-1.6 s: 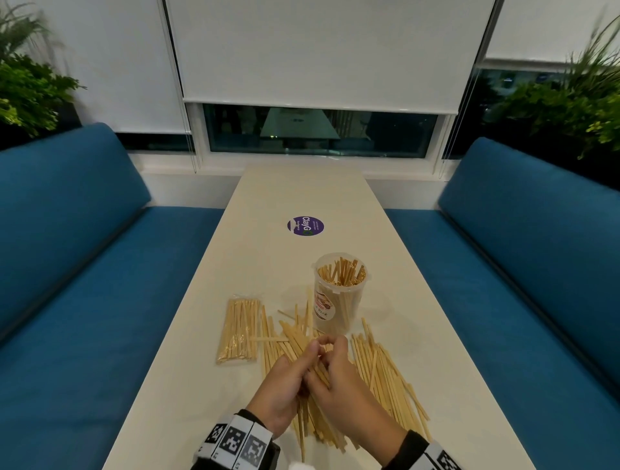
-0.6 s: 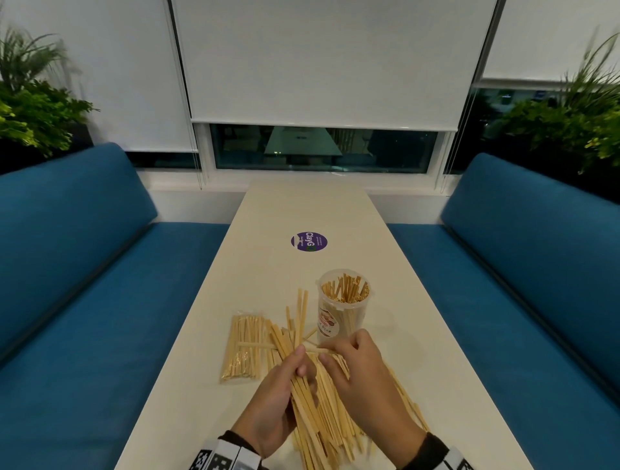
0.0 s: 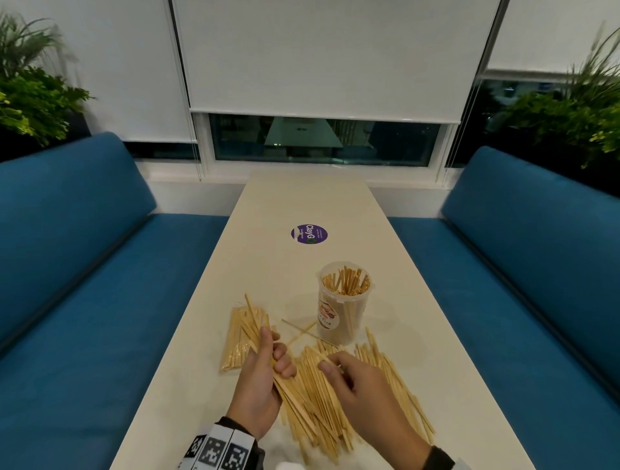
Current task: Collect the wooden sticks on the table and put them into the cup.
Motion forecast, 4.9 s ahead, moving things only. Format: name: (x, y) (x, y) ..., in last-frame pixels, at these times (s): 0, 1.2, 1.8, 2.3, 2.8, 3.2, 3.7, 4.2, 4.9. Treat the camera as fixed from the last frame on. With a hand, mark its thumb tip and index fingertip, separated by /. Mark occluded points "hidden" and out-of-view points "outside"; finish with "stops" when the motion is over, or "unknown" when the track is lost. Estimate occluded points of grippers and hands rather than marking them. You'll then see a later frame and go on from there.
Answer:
bundle of wooden sticks: (279, 376) (292, 329) (309, 346) (316, 373) (308, 402) (295, 406) (293, 406) (322, 394) (326, 373)
left hand: (264, 324)/(280, 340) (307, 317)/(314, 340) (330, 340)/(320, 368) (342, 359)/(332, 381) (337, 367)/(324, 389) (318, 368)/(308, 393) (310, 364)/(301, 393) (354, 361)/(345, 380) (345, 337)/(334, 345)
right hand: (319, 361)/(318, 376) (328, 337)/(305, 358) (337, 305)/(347, 272) (317, 330)/(297, 316) (375, 328)/(368, 316) (397, 438)/(432, 415) (428, 435)/(426, 442) (410, 409)/(400, 419) (335, 385)/(329, 393)

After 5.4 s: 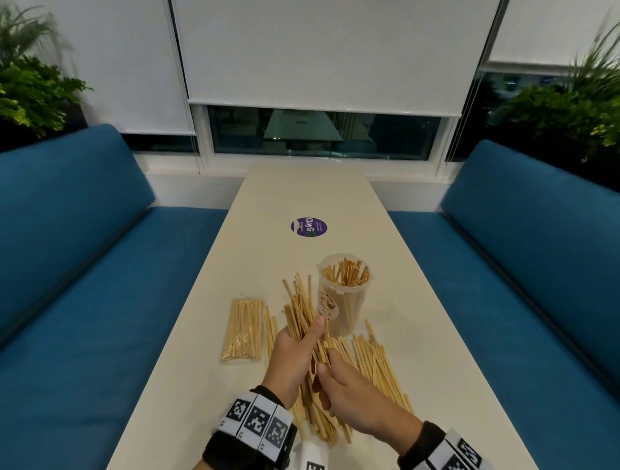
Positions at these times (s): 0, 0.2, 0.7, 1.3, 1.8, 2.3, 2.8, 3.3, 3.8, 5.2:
bundle of wooden sticks: (310, 344) (312, 337) (302, 316) (303, 316) (305, 318) (347, 353) (352, 316) (342, 329) (335, 355) hidden
left hand: (321, 313)/(320, 319) (324, 311)/(327, 321) (305, 293)/(313, 306) (314, 301)/(325, 316) (327, 308)/(326, 322) (363, 366)/(364, 366) (305, 320)/(339, 326) (293, 294)/(315, 288) (348, 317)/(354, 292) unknown
right hand: (313, 358)/(315, 374) (313, 355)/(315, 373) (328, 329)/(315, 344) (328, 330)/(313, 335) (334, 319)/(298, 328) (316, 334)/(314, 340) (331, 278)/(334, 316) (308, 311)/(315, 332) (306, 341)/(310, 362) unknown

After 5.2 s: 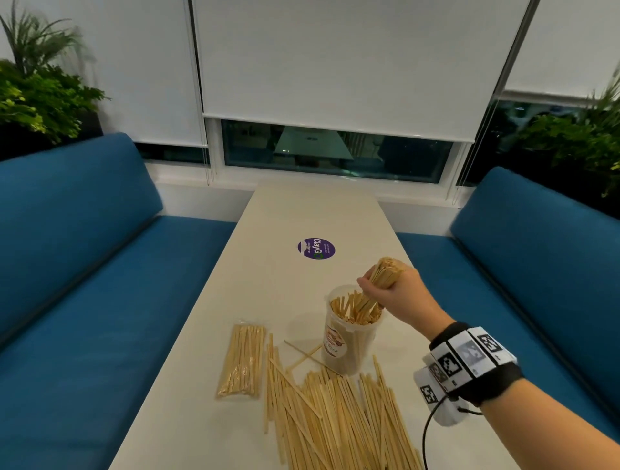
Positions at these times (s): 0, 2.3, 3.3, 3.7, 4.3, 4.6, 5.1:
bundle of wooden sticks: hidden hidden (389, 431) (378, 431) (399, 435) (371, 412) (310, 401)

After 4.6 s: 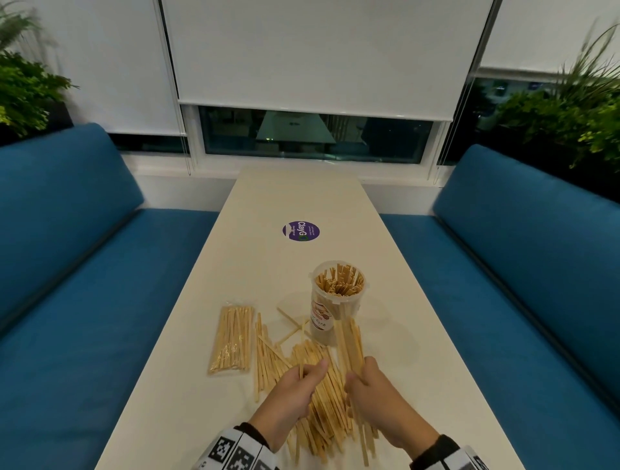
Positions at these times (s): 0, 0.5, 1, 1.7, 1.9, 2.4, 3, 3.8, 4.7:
bundle of wooden sticks: (355, 373) (296, 366) (285, 347) (284, 314) (290, 320) (312, 355) (263, 382) (302, 374) (301, 334)
left hand: (325, 354)/(326, 373) (305, 333)/(311, 345) (285, 317)/(304, 336) (299, 303)/(306, 327) (309, 310)/(317, 329) (333, 343)/(322, 372) (277, 346)/(273, 376) (318, 343)/(286, 352) (318, 323)/(317, 324)
right hand: (348, 370)/(345, 373) (289, 369)/(286, 334) (287, 362)/(290, 321) (317, 324)/(291, 335) (315, 318)/(286, 329) (296, 322)/(280, 290) (323, 399)/(347, 381) (305, 383)/(311, 388) (319, 330)/(290, 359)

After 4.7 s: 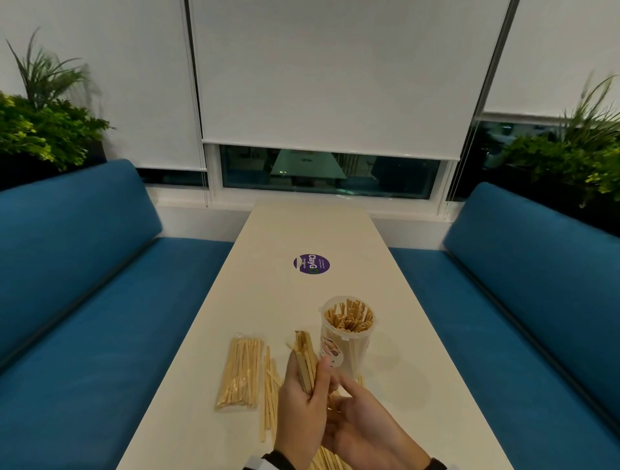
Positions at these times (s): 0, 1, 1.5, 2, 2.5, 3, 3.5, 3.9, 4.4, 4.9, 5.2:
bundle of wooden sticks: (310, 370) (328, 367) (339, 370) (358, 341) (356, 288) hidden hidden hidden hidden hidden hidden
bundle of wooden sticks: hidden hidden hidden hidden hidden hidden hidden (340, 429) (340, 429) (349, 417) (308, 405)
left hand: (327, 359)/(327, 360) (291, 348)/(334, 345) unknown
right hand: (328, 366)/(299, 395) (295, 336)/(305, 374) (318, 338)/(315, 371) (343, 319)/(344, 333) (347, 271)/(350, 278) (327, 306)/(334, 260) (328, 308)/(322, 285) (364, 377)/(381, 373) (322, 428)/(347, 413) (352, 435)/(348, 427) (311, 429)/(309, 428)

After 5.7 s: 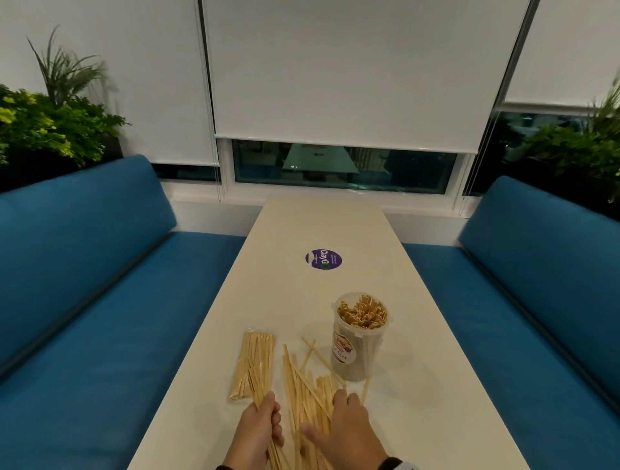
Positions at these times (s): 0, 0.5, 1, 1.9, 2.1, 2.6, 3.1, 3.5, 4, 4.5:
bundle of wooden sticks: (263, 407) (273, 421) (302, 403) (290, 373) (293, 371) (291, 363) (295, 361) (336, 375) (370, 342) (339, 360)
left hand: (270, 391)/(278, 412) (289, 397)/(289, 418) (332, 384)/(325, 395) (295, 342)/(306, 354) (295, 340)/(310, 349) (300, 342)/(309, 362) (305, 347)/(311, 360) (346, 372)/(352, 384) (330, 368)/(360, 392) (324, 367)/(344, 353)
right hand: (300, 419)/(326, 399) (327, 413)/(329, 414) (317, 410)/(311, 397) (299, 390)/(307, 411) (311, 391)/(307, 401) (324, 380)/(313, 391) (330, 366)/(303, 383) (305, 370)/(313, 358) (355, 311)/(349, 340) (306, 347)/(321, 361)

